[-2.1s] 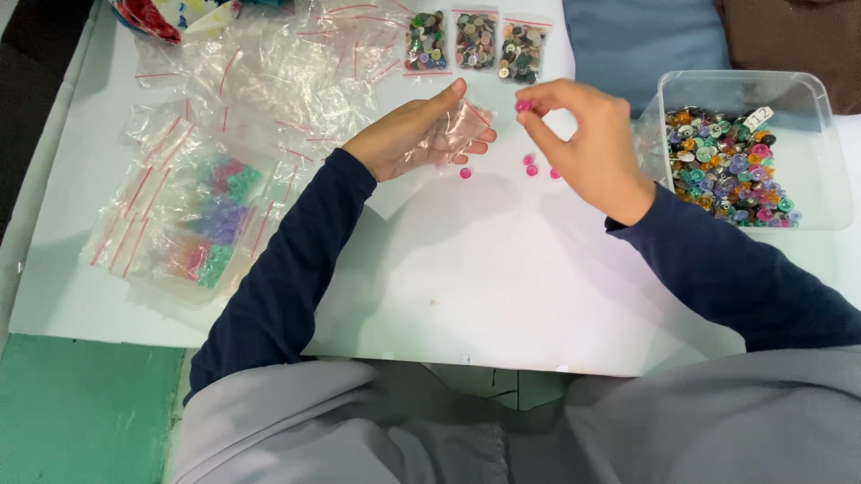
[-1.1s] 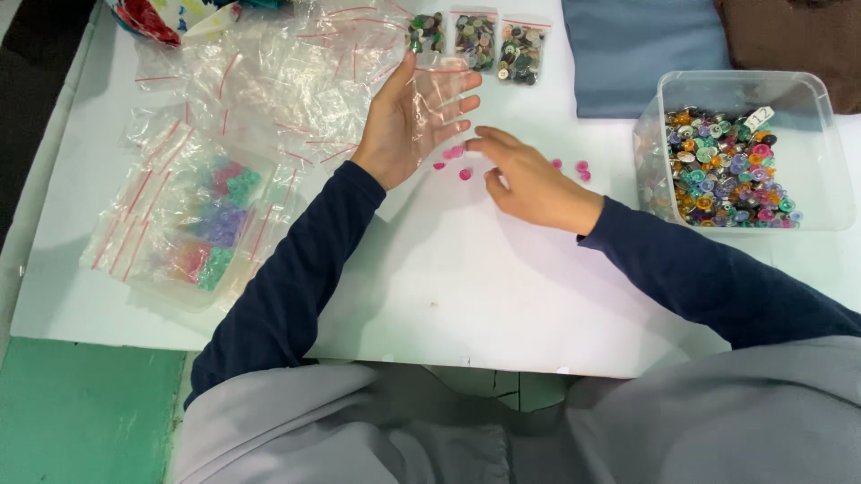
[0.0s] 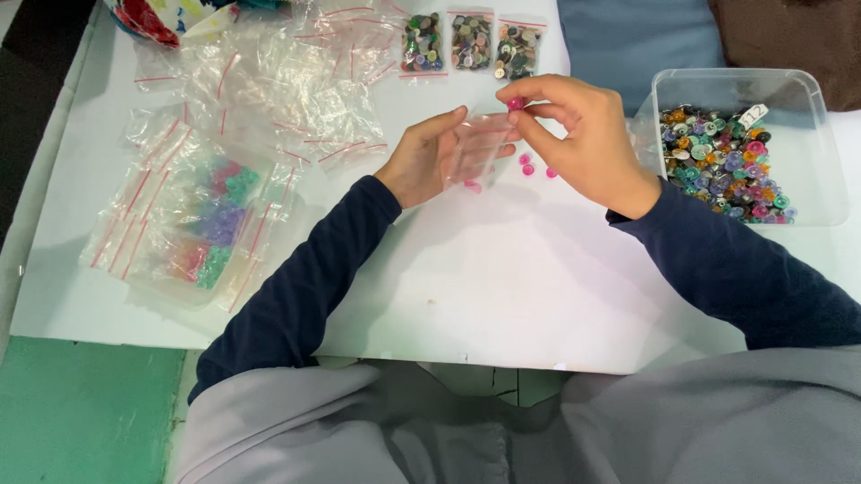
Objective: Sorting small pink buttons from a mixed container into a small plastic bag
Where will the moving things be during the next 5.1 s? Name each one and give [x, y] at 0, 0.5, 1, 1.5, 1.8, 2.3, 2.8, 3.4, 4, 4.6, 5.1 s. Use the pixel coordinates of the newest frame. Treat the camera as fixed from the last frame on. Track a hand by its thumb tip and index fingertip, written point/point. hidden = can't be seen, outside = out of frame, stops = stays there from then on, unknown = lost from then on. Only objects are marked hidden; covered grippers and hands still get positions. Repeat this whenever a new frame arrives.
small clear zip bag: [480, 151] [481, 154] [473, 147] [459, 149] [460, 153] [489, 164] [491, 172] [496, 170] [491, 160] [496, 164] [503, 175]
pink button: [517, 104] [497, 119] hidden hidden hidden hidden hidden hidden hidden hidden hidden
pink button: [525, 159] [525, 159] [525, 159] [525, 138] [526, 125] [527, 104] [496, 139] hidden hidden hidden hidden
pink button: [527, 169] [527, 169] [527, 169] [524, 175] [520, 173] [538, 104] [509, 140] [579, 217] [633, 277] [586, 211] [531, 135]
left hand: [466, 107]/[513, 122] [476, 114]/[510, 128] [460, 99]/[509, 120] [429, 107]/[480, 110] [434, 106]/[480, 120] [469, 120]/[511, 136] [475, 133]/[512, 147] [479, 126]/[520, 142] [471, 117]/[512, 128] [477, 121]/[518, 133] [487, 143]/[524, 155]
right hand: [512, 113]/[500, 95] [499, 123]/[482, 111] [518, 108]/[503, 90] [528, 179]/[518, 174] [526, 178]/[517, 174] [529, 109]/[515, 99] [506, 150]/[492, 134] [518, 138]/[495, 138] [586, 207]/[578, 173] [606, 263]/[594, 265] [524, 123]/[532, 117]

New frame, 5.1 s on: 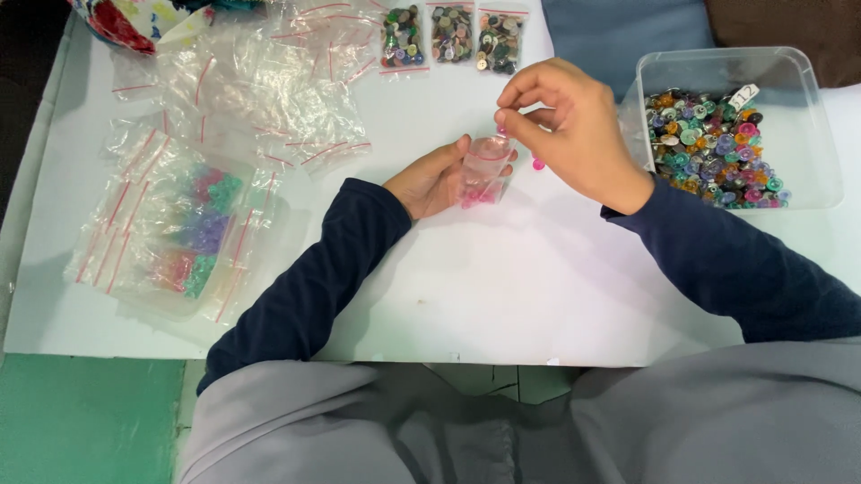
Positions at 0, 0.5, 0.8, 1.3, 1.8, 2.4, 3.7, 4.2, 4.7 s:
small clear zip bag: [484, 169] [474, 156] [473, 156] [481, 165] [481, 169] [480, 162] [485, 143] [527, 153] [523, 123]
pair of pink buttons: [538, 163] [527, 149] [518, 138] [501, 116] [490, 147] hidden hidden hidden hidden
left hand: [466, 138]/[505, 147] [450, 103]/[498, 119] [449, 102]/[495, 121] [461, 123]/[502, 138] [462, 131]/[506, 145] [462, 115]/[504, 134] [462, 99]/[506, 116] [493, 152]/[484, 118] [505, 173]/[502, 152]
right hand: [498, 116]/[505, 109] [527, 150]/[517, 127] [535, 166]/[526, 169] [498, 123]/[493, 116] [503, 131]/[490, 123] [563, 167]/[557, 169] [504, 179]/[509, 153] [505, 176]/[503, 160] [512, 157]/[508, 149]

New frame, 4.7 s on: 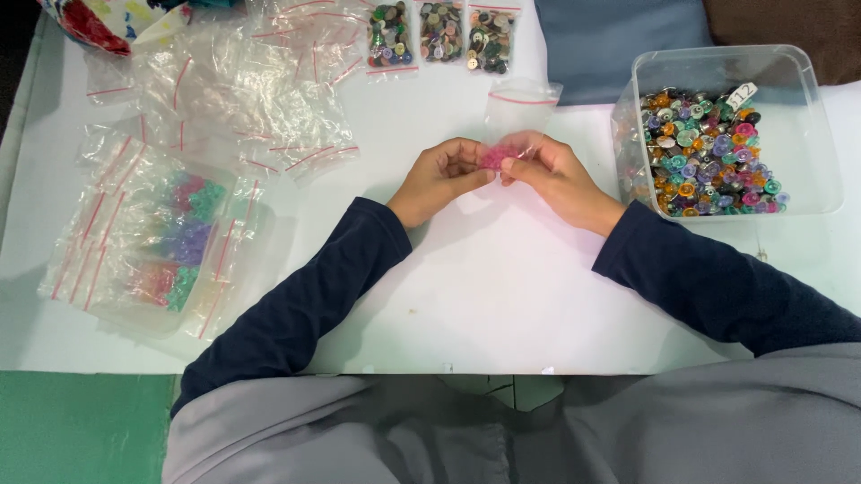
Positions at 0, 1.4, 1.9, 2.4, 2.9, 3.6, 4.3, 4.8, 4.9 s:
small clear zip bag: [515, 126] [508, 135] [498, 130] stops
left hand: [496, 178]/[494, 156] [491, 173]/[492, 163] [500, 187]/[495, 169] [496, 181]/[490, 173] [500, 181]/[490, 173] [500, 168]/[495, 166] [496, 169]/[492, 161] [497, 167]/[494, 169] [495, 167]/[496, 170]

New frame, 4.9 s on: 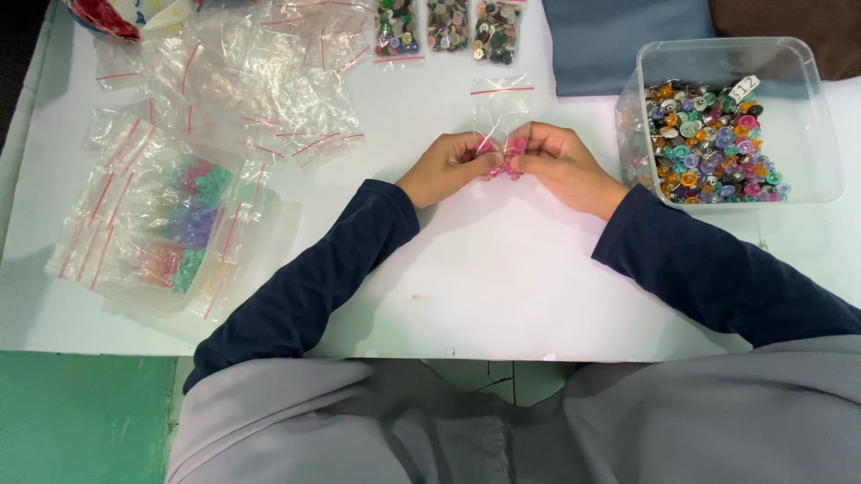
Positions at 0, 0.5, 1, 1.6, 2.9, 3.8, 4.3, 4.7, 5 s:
small clear zip bag: [502, 126] [505, 128] [511, 127] [516, 129] [524, 132] [522, 135] [521, 134] [525, 138] [510, 126]
left hand: [498, 160]/[499, 163] [503, 159]/[498, 151] [501, 179]/[499, 145] [500, 177]/[498, 149] [499, 160]/[500, 140] [496, 174]/[498, 142] [501, 161]/[500, 140] [502, 163]/[500, 143] [491, 150]/[492, 133]
right hand: [508, 165]/[508, 152] [508, 164]/[505, 147] [508, 163]/[508, 147] [511, 165]/[511, 152] [513, 150]/[509, 142] [506, 153]/[504, 148] [512, 147]/[506, 142] [508, 162]/[504, 147] [523, 131]/[516, 133]

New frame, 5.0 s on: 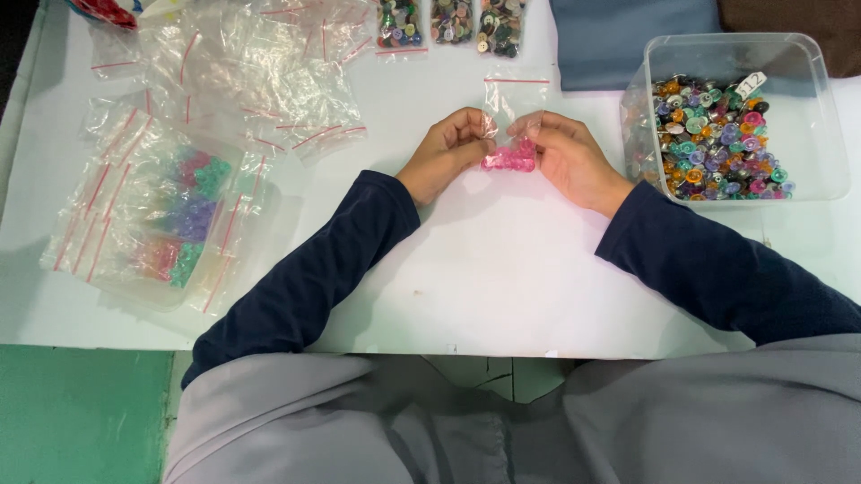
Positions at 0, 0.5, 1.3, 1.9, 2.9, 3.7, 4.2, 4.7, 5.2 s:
small clear zip bag: [514, 122] [504, 127] [500, 130] [499, 127] [486, 131] [489, 130] [496, 124] [509, 113] [517, 114]
left hand: [494, 146]/[495, 128] [511, 177]/[508, 159] [510, 169]/[512, 162] [510, 167]/[509, 156] [505, 147]/[509, 144] [502, 143]/[509, 140] [500, 140]/[503, 133] [494, 132]/[496, 136] [498, 148]/[502, 131]
right hand: [526, 127]/[520, 129] [514, 145]/[513, 147] [514, 148]/[512, 135] [516, 143]/[511, 124] [514, 163]/[509, 140] [514, 146]/[508, 136] [522, 136]/[513, 123] stops

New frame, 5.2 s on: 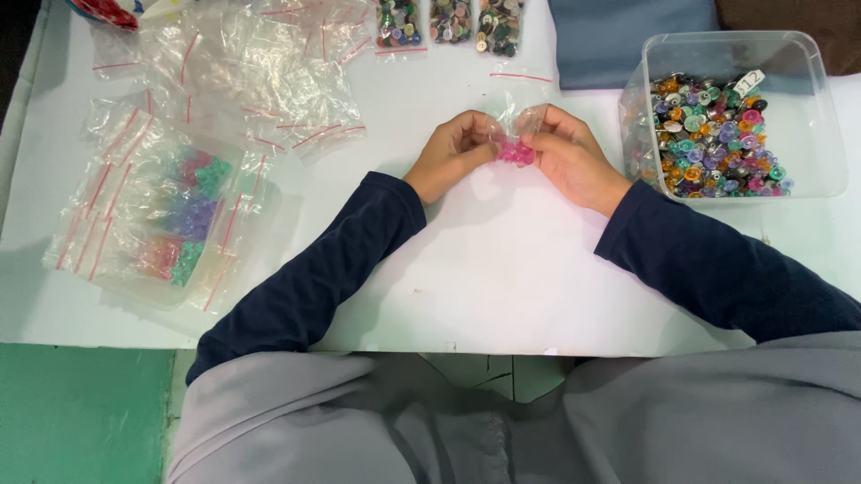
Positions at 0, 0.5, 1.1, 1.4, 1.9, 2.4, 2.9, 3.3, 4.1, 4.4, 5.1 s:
right hand: [523, 135]/[517, 124] [528, 131]/[523, 119] [519, 141]/[517, 134] [519, 141]/[515, 134] [528, 138]/[521, 129] [523, 139]/[518, 130] [519, 138]/[514, 138] [519, 135]/[516, 138] [513, 152]/[516, 138] [513, 155]/[516, 138] [525, 144]/[520, 139]

